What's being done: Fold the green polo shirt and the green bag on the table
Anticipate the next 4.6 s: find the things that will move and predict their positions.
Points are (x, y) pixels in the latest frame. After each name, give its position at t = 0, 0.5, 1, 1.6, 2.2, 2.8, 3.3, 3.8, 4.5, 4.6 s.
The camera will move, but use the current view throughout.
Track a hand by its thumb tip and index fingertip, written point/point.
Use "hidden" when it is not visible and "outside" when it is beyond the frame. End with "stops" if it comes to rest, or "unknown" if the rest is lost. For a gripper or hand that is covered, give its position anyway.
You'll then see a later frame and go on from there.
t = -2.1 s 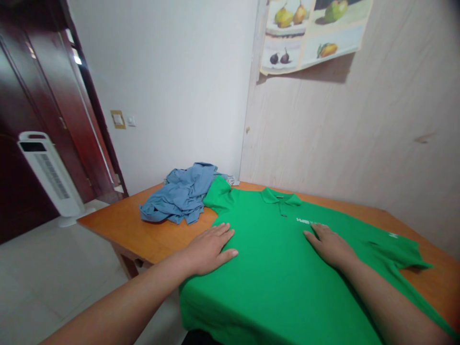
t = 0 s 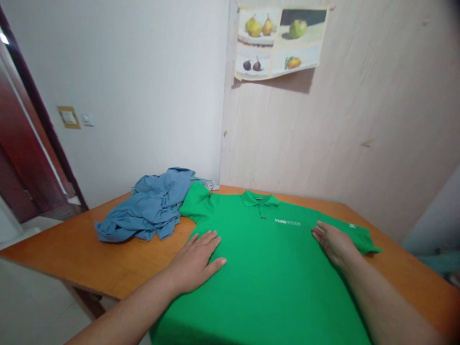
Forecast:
right hand: (317, 222)/(319, 224) (314, 221)/(312, 222) (294, 228)/(291, 223) (373, 269)/(370, 263) unknown

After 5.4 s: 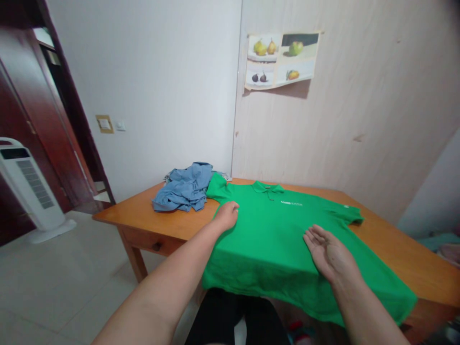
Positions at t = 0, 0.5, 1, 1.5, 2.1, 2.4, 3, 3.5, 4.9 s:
left hand: (238, 212)/(240, 209) (236, 213)/(242, 211) (235, 211)/(240, 212) (237, 210)/(240, 210) (239, 210)/(241, 211) (242, 211)/(244, 213) (234, 203)/(236, 205) (239, 206)/(239, 207) (220, 197)/(221, 201)

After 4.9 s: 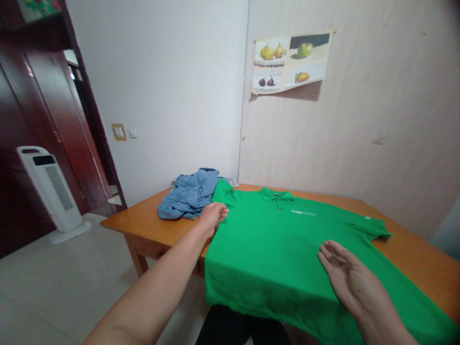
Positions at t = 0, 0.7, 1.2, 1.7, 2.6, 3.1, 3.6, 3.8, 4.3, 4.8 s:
left hand: (225, 206)/(226, 209) (198, 217)/(200, 206) (246, 234)/(245, 226) (252, 247)/(243, 229) (251, 246)/(243, 229) (249, 247)/(240, 228) (259, 245)/(251, 229) (257, 245)/(251, 229) (254, 235)/(247, 225) (260, 223)/(249, 220)
right hand: (335, 246)/(332, 245) (334, 245)/(332, 244) (319, 243)/(314, 238) (317, 263)/(326, 250) (308, 266)/(315, 251) (361, 277)/(369, 266) (327, 260)/(333, 249) (317, 260)/(324, 248) (324, 251)/(333, 241) (337, 252)/(343, 244)

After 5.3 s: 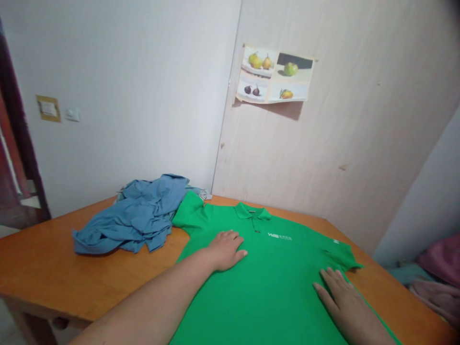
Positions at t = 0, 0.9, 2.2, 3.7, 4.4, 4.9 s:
right hand: (315, 292)/(319, 275) (262, 243)/(264, 235) (259, 223)/(257, 222) (258, 220)/(257, 221) (257, 223)/(255, 222) (262, 220)/(258, 220)

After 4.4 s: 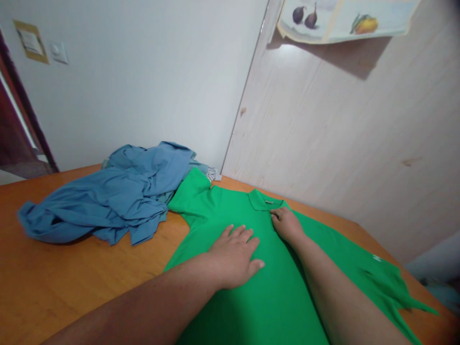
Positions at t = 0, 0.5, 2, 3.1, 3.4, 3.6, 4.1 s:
green polo shirt: (275, 274) (274, 275) (270, 283) stops
left hand: (264, 265)/(259, 242) (264, 264)/(259, 242) (264, 263)/(259, 241) (239, 230)/(221, 211) (233, 227)/(215, 210) (235, 229)/(224, 212) (265, 229)/(256, 222)
right hand: (272, 215)/(269, 213) (280, 214)/(274, 212) (304, 238)/(310, 235) (292, 240)/(299, 233) stops

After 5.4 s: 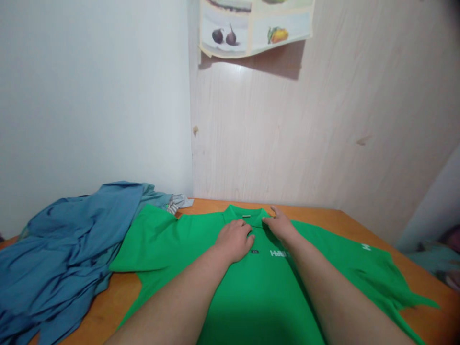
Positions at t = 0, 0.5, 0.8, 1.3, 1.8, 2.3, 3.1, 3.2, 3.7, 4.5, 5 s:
left hand: (254, 236)/(252, 233) (255, 237)/(252, 233) (255, 237)/(252, 233) (255, 238)/(256, 228) (255, 237)/(254, 231) (255, 237)/(255, 229) (256, 238)/(254, 231) (256, 238)/(254, 231) (256, 238)/(255, 229) (245, 225)/(248, 218) (229, 220)/(232, 215)
right hand: (263, 219)/(269, 208) (263, 225)/(262, 224) (267, 225)/(267, 228) (259, 226)/(259, 223) (263, 221)/(262, 218) (259, 224)/(263, 215) (255, 217)/(261, 210) (255, 217)/(261, 210) (258, 216)/(264, 210) (254, 213)/(259, 207) (235, 224)/(233, 212)

